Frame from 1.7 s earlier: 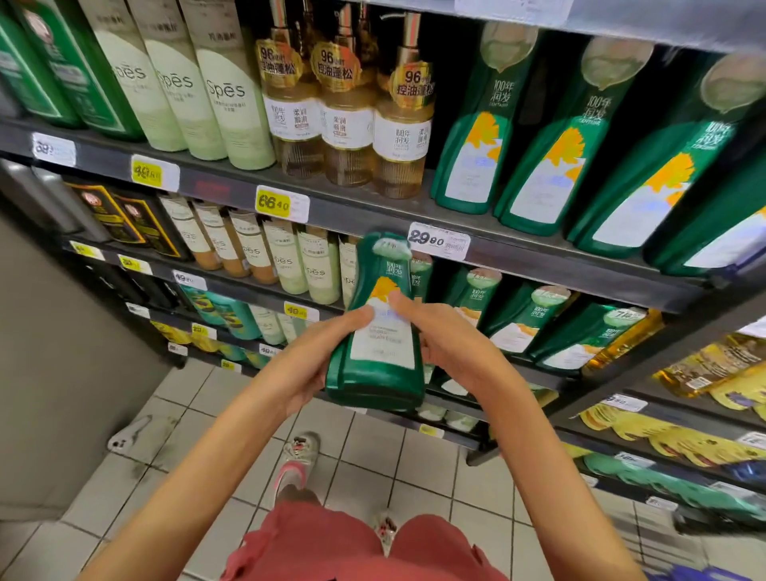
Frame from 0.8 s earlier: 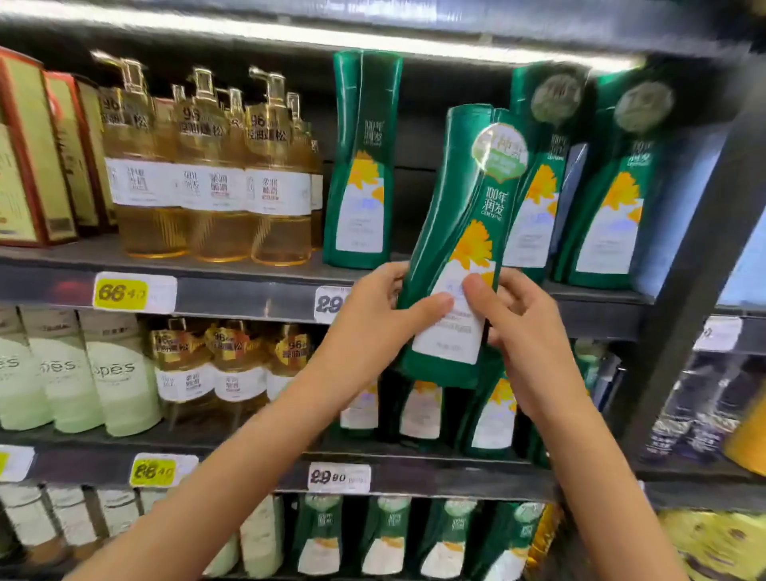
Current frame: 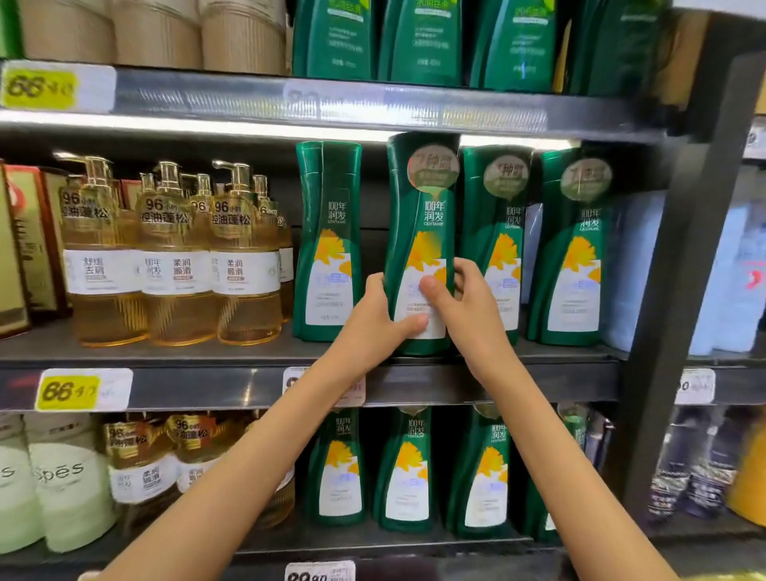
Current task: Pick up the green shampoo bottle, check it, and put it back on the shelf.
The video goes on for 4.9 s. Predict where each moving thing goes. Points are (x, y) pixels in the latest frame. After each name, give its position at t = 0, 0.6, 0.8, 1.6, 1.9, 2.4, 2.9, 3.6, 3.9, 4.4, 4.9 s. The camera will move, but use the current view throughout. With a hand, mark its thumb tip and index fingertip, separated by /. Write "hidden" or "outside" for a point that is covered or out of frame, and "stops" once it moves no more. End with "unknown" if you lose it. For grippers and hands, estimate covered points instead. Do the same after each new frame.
green shampoo bottle with yellow flower label: (421, 246) (417, 242) (414, 242) (412, 244) (413, 243) (416, 243) (415, 267) stops
green shampoo bottle with yellow flower label: (493, 240) (493, 240) (493, 240) (493, 246) (492, 245) (493, 245) (492, 245) (437, 481) outside outside outside
left hand: (423, 314)/(405, 279) (415, 307)/(395, 273) (412, 305)/(388, 272) (405, 303)/(380, 273) (405, 302)/(392, 284) (397, 307)/(372, 276) (418, 331)/(400, 291) (430, 571)/(428, 513) outside outside outside
right hand: (420, 276)/(433, 262) (447, 316)/(444, 295) (465, 321)/(456, 301) (498, 277)/(523, 259) (496, 279)/(518, 262) (495, 280)/(519, 261) (482, 283)/(506, 276) (435, 537)/(431, 510) (399, 576)/(393, 546) outside/(375, 568) outside

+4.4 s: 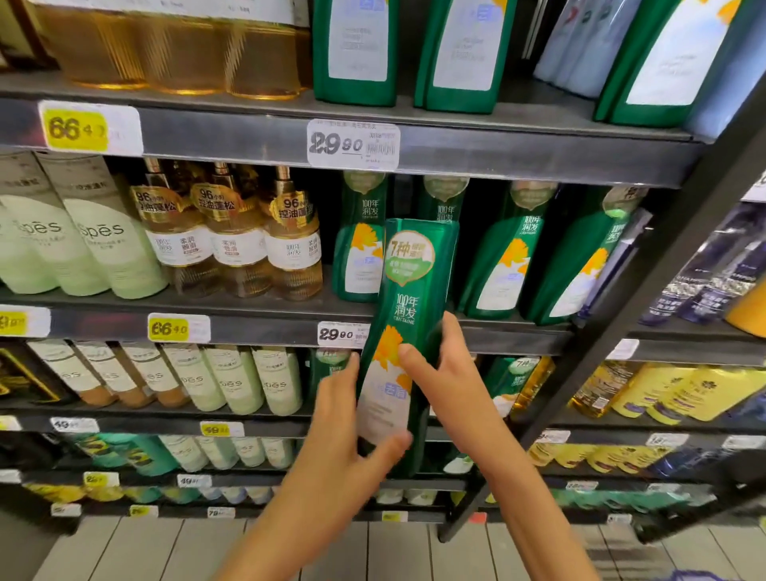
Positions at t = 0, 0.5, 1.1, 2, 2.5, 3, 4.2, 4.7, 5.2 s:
green shampoo bottle with yellow flower label: (401, 347) (388, 391) (367, 382) (357, 382) (347, 415) (355, 412) (581, 7) (569, 11) (562, 11)
left hand: (418, 423)/(367, 338) (383, 487)/(402, 426) (393, 466)/(381, 401) (349, 436)/(351, 399) (354, 459)/(350, 423) (350, 467)/(357, 442) (581, 42)/outside (568, 82)/(538, 33) (567, 80)/(529, 32)
right hand: (395, 344)/(399, 314) (392, 349)/(368, 348) (374, 346)/(371, 328) (344, 429)/(347, 394) (342, 442)/(339, 433) (359, 436)/(341, 419) outside (601, 38)/(623, 9) (656, 78)/(651, 56)

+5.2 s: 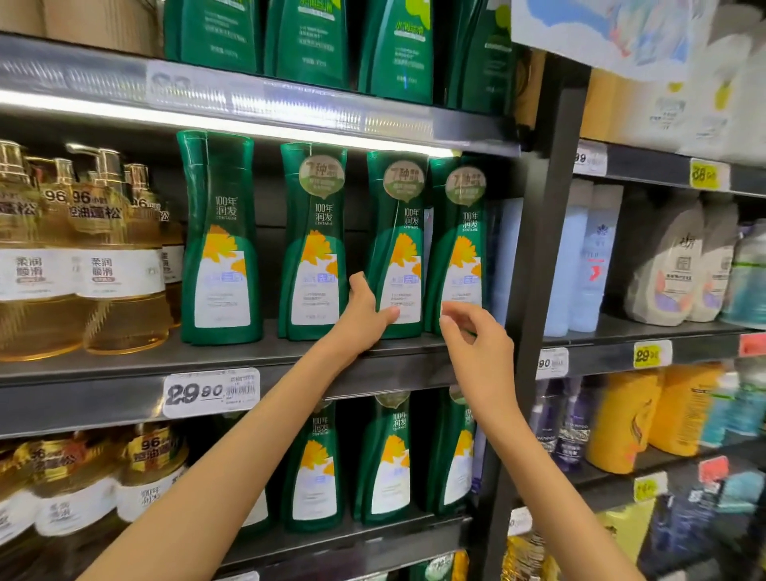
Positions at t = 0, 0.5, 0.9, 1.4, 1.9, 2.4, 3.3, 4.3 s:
green shampoo bottle with yellow flower label: (458, 246) (458, 246) (459, 245) (457, 245) (455, 246) (471, 251) (389, 577) outside
left hand: (396, 308)/(365, 276) (390, 301)/(355, 267) (374, 314)/(360, 284) (344, 336)/(356, 309) (321, 343)/(336, 312) (351, 375)/(365, 343) outside outside
right hand: (446, 315)/(440, 299) (445, 327)/(442, 310) (446, 294)/(474, 265) (454, 271)/(502, 259) (448, 282)/(483, 265) (468, 275)/(506, 257) (447, 580)/(396, 559) (389, 552)/(362, 524)

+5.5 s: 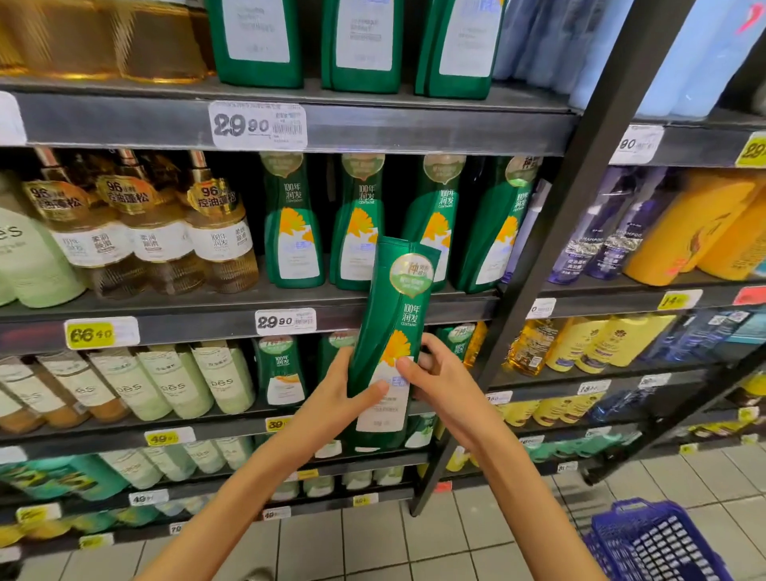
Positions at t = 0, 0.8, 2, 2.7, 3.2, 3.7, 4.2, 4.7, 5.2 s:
green shampoo bottle with yellow flower label: (391, 344) (390, 339) (493, 209) outside outside outside outside outside outside
left hand: (390, 381)/(380, 347) (382, 395)/(382, 345) (476, 278)/(473, 224) (552, 46)/outside (561, 27)/outside (573, 35)/outside outside (574, 23)/outside (565, 33)/outside
right hand: (393, 360)/(390, 341) (391, 378)/(400, 340) (502, 250)/(487, 233) (575, 25)/outside (573, 29)/outside outside outside outside/(594, 9) (585, 0)/outside

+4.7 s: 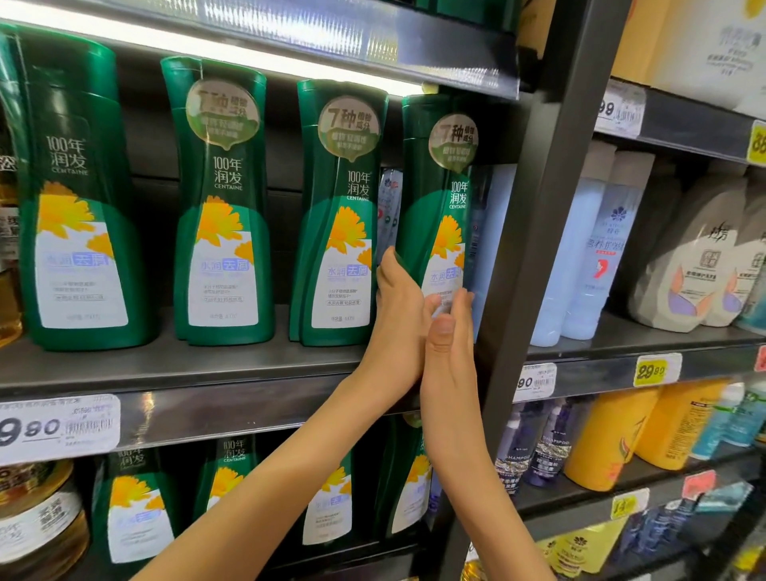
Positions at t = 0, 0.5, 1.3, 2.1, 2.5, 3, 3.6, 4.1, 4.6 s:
green shampoo bottle with yellow flower label: (433, 216) (434, 217) (436, 214) (429, 215) (428, 221) (430, 218) (422, 293) stops
left hand: (444, 285)/(406, 246) (440, 287)/(404, 248) (423, 295)/(380, 241) (390, 333)/(410, 291) (331, 340)/(353, 312) (294, 369)/(315, 338) (317, 422)/(341, 397) (362, 572)/(371, 518) (396, 529)/(363, 467)
right hand: (449, 313)/(461, 275) (439, 297)/(466, 264) (414, 232)/(438, 218) (401, 225)/(453, 207) (404, 255)/(454, 226) (408, 256)/(454, 228) (415, 320)/(464, 292) (404, 533)/(403, 501) (431, 560)/(422, 527)

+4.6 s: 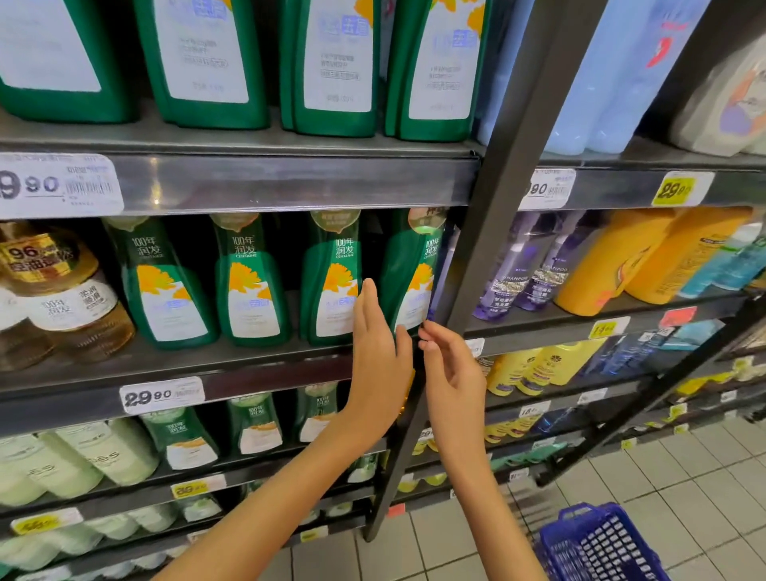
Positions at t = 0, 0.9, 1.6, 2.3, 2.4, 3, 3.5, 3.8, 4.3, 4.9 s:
green shampoo bottle with yellow flower label: (409, 273) (415, 270) (415, 273) (408, 316) (415, 339) (392, 427) (371, 458) (352, 458) (354, 476) (323, 470)
left hand: (398, 323)/(368, 274) (403, 315)/(377, 270) (420, 312)/(392, 286) (414, 368)/(397, 335) (420, 398)/(404, 358) (397, 479)/(358, 430) (390, 562)/(380, 478) (361, 530)/(354, 477) (375, 564)/(366, 508) (331, 514)/(315, 470)
right hand: (427, 341)/(420, 318) (440, 340)/(432, 319) (438, 350)/(430, 328) (425, 358)/(427, 328) (424, 363)/(424, 335) (386, 427)/(377, 402) (370, 418)/(348, 401) (350, 450)/(341, 399) (351, 428)/(331, 408) (316, 493)/(305, 454)

